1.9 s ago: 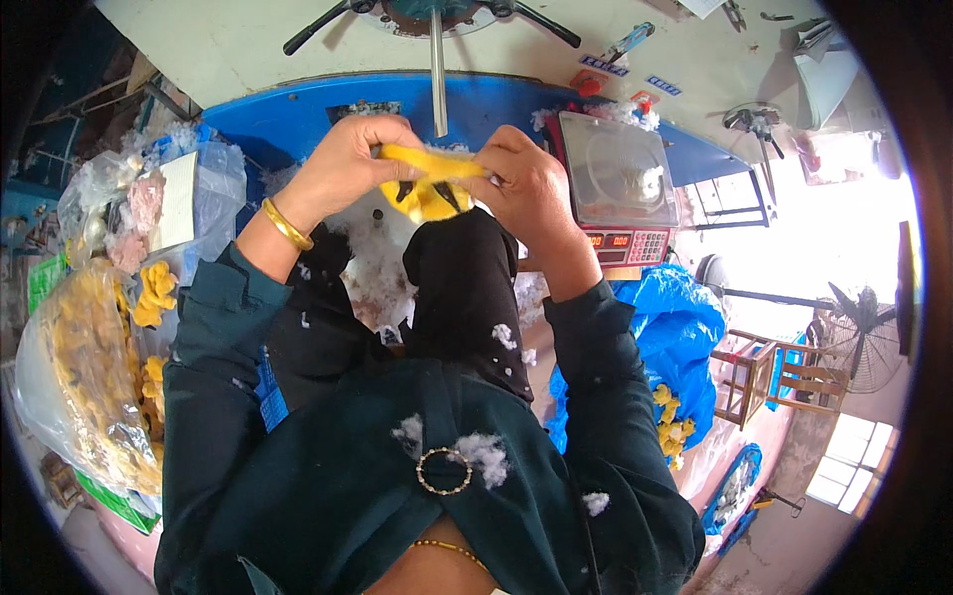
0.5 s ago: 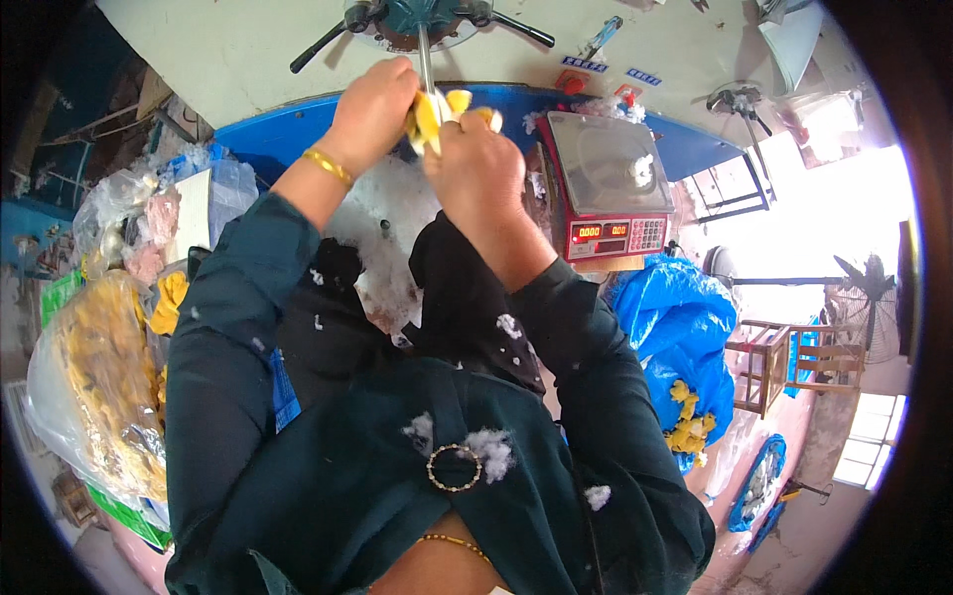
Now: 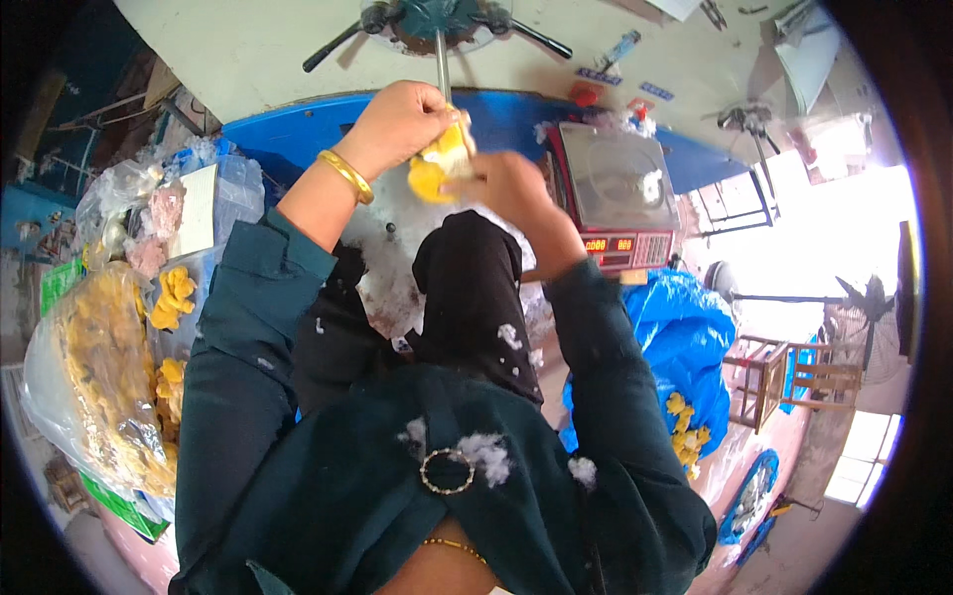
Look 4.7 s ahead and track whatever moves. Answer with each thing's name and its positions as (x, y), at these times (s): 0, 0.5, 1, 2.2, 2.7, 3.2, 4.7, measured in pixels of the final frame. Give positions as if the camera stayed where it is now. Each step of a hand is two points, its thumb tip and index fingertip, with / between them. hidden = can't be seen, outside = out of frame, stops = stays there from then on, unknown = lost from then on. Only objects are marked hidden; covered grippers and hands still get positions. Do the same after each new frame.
yellow plush toy: (442, 159) (438, 172) (462, 170) (436, 137) (439, 138) (423, 154) (433, 92)
left hand: (461, 116)/(441, 130) (455, 101)/(434, 108) (461, 132)/(438, 134) (461, 125)/(416, 143) (444, 168)/(420, 143) (413, 192)/(401, 157) (468, 119)/(478, 130)
right hand: (446, 192)/(463, 182) (435, 158)/(469, 158) (460, 174)/(478, 167) (471, 86)/(459, 101) (474, 89)/(457, 107) (474, 137)/(451, 137) (449, 63)/(442, 62)

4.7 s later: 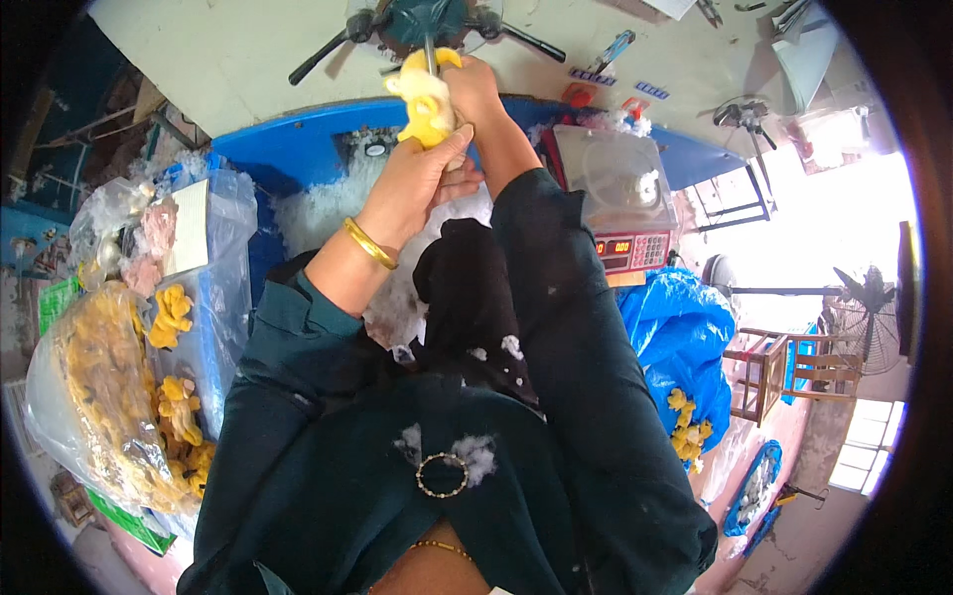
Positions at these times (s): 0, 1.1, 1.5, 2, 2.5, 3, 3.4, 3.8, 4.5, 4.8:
yellow plush toy: (424, 101) (425, 141) (423, 154) (439, 126) (433, 154) (430, 169) (436, 166) (437, 162) (432, 186) (593, 184)
left hand: (461, 130)/(471, 141) (388, 128)/(395, 144) (390, 149)/(404, 174) (444, 112)/(467, 119) (435, 122)/(462, 132) (436, 138)/(459, 154) (432, 133)/(461, 144) (436, 125)/(461, 136) (430, 152)/(460, 169) (390, 219)/(419, 243)
right hand: (440, 69)/(433, 69) (460, 96)/(439, 97) (469, 109)/(448, 110) (417, 94)/(400, 97) (423, 97)/(406, 105) (449, 98)/(420, 108) (425, 114)/(416, 110) (455, 106)/(422, 106) (461, 133)/(432, 135) (632, 182)/(619, 191)

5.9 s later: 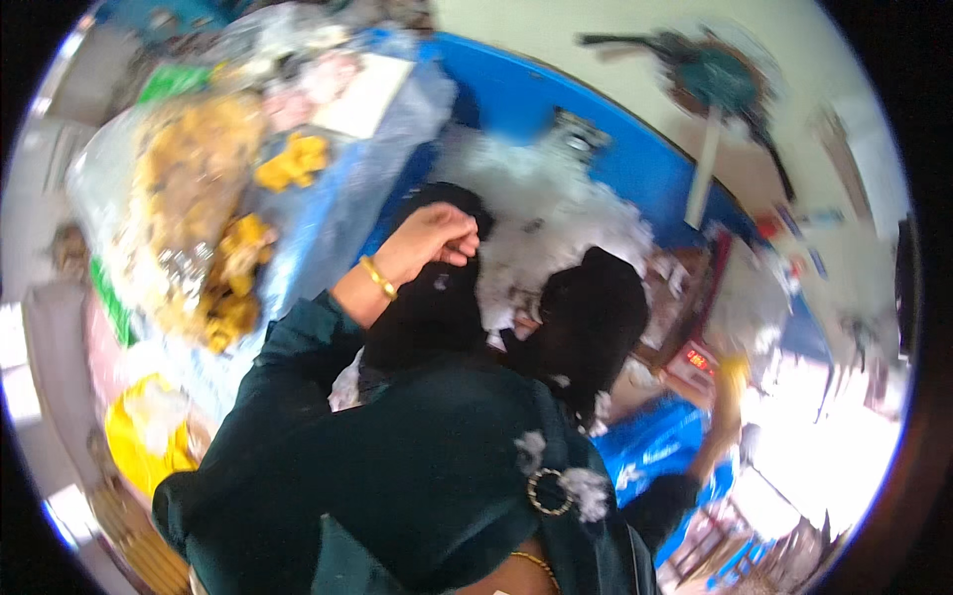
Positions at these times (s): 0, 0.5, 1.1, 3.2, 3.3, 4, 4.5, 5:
yellow plush toy: (293, 162) (318, 159) (596, 299) (669, 247) (669, 250) (695, 228) (685, 236) (690, 211)
left hand: (470, 222)/(471, 232) (313, 161)/(309, 157) (526, 204)/(531, 198) (699, 172)/(674, 165) (694, 182)/(669, 176) (691, 207)/(661, 182) (694, 211)/(661, 199) (693, 222)/(638, 201)
right hand: (703, 380)/(711, 371) (709, 416)/(712, 411) (576, 308)/(588, 285) (675, 224)/(682, 232) (668, 225)/(680, 233) (684, 218)/(695, 194) (672, 239)/(665, 257) (699, 174)/(683, 170)

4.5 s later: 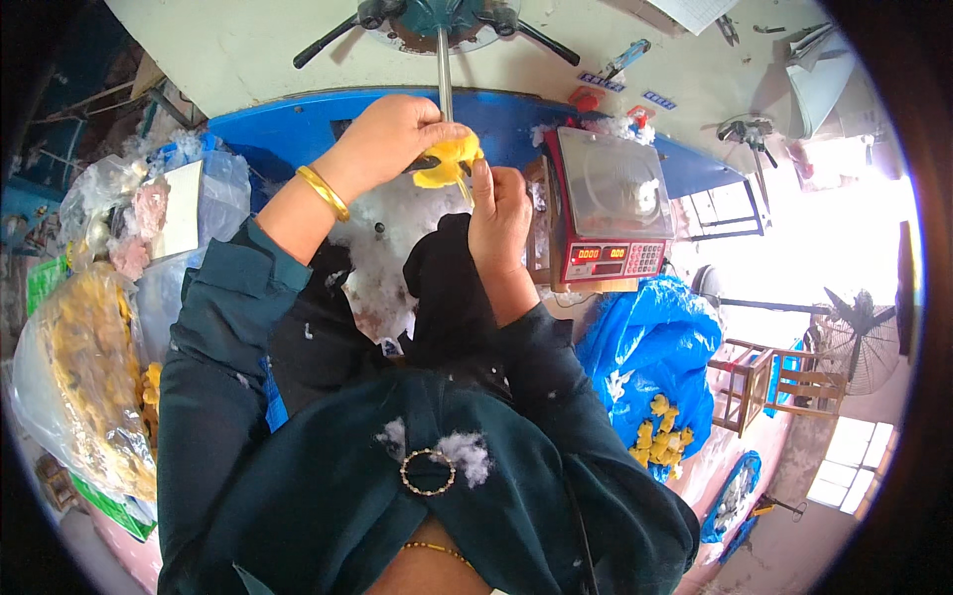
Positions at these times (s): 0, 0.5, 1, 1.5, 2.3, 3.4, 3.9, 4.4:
yellow plush toy: (448, 158) (451, 133) (442, 150) (456, 130) (433, 176) (436, 123) (432, 98) (427, 101)
left hand: (465, 130)/(437, 139) (468, 139)/(413, 154) (442, 170)/(423, 155) (460, 170)/(440, 154) (422, 227)/(409, 192) (433, 173)/(427, 167) (460, 124)/(463, 120) (450, 110)/(440, 116)
right hand: (471, 165)/(480, 184) (476, 95)/(457, 101) (451, 118)/(471, 127) (467, 56)/(463, 76) (438, 174)/(452, 162) (427, 106)/(422, 94) (434, 66)/(433, 67) (436, 60)/(428, 60)

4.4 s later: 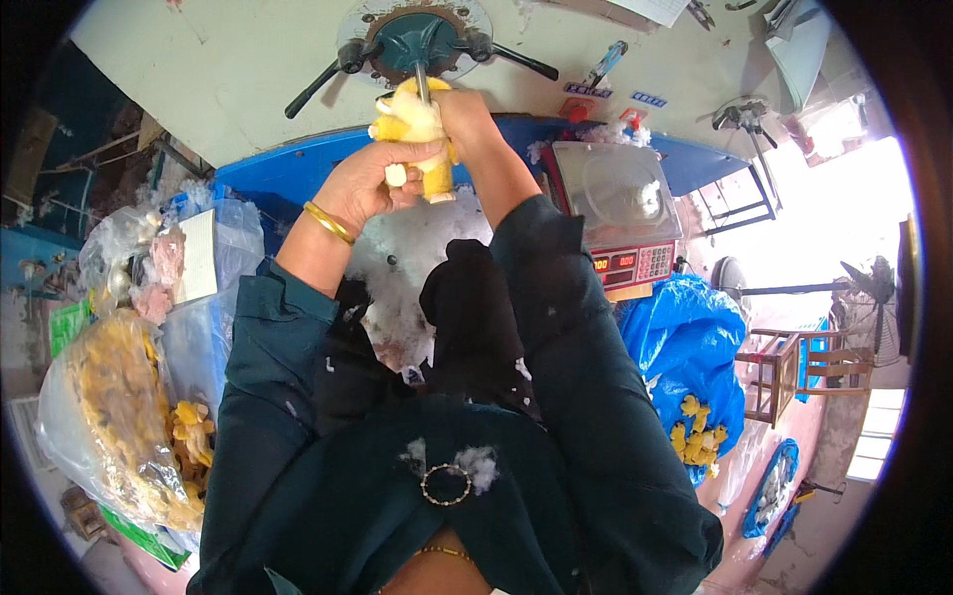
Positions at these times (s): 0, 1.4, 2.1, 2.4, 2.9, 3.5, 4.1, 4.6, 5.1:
yellow plush toy: (415, 134) (426, 155) (431, 183) (435, 184) (432, 200) (484, 225) (620, 201) (581, 209) hidden
left hand: (435, 142)/(428, 149) (435, 138)/(452, 133) (425, 155)/(449, 147) (435, 155)/(457, 139) (427, 157)/(448, 158) (421, 237)/(450, 250) (401, 277)/(419, 289) (388, 298)/(404, 304) (232, 408)/(210, 408)
right hand: (420, 92)/(413, 93) (414, 105)/(398, 112) (435, 123)/(413, 133) (420, 135)/(405, 147) (435, 136)/(422, 148) (522, 184)/(523, 190) (655, 252)/(686, 237) (593, 239)/(599, 228) (662, 284)/(666, 280)

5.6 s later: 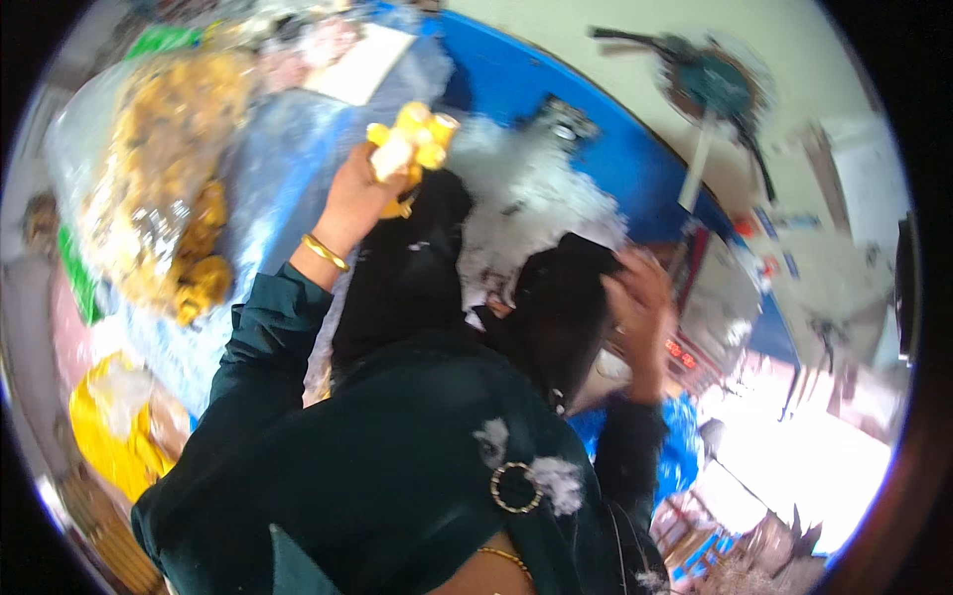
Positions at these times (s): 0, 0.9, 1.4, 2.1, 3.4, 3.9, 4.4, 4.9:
yellow plush toy: (410, 149) (621, 287) (684, 236) (689, 206) (694, 215) (697, 216) (679, 204) (684, 203)
left hand: (403, 174)/(383, 152) (573, 272)/(579, 254) (633, 217)/(646, 205) (677, 180)/(663, 167) (686, 196)/(660, 177) (692, 204)/(653, 191) (679, 209)/(626, 179) (663, 232)/(667, 186)
right hand: (610, 287)/(622, 267) (602, 285)/(599, 283) (671, 244)/(682, 240) (651, 208)/(670, 213) (685, 217)/(688, 195) (628, 206)/(652, 227) (692, 212)/(669, 226) (702, 165)/(682, 173)

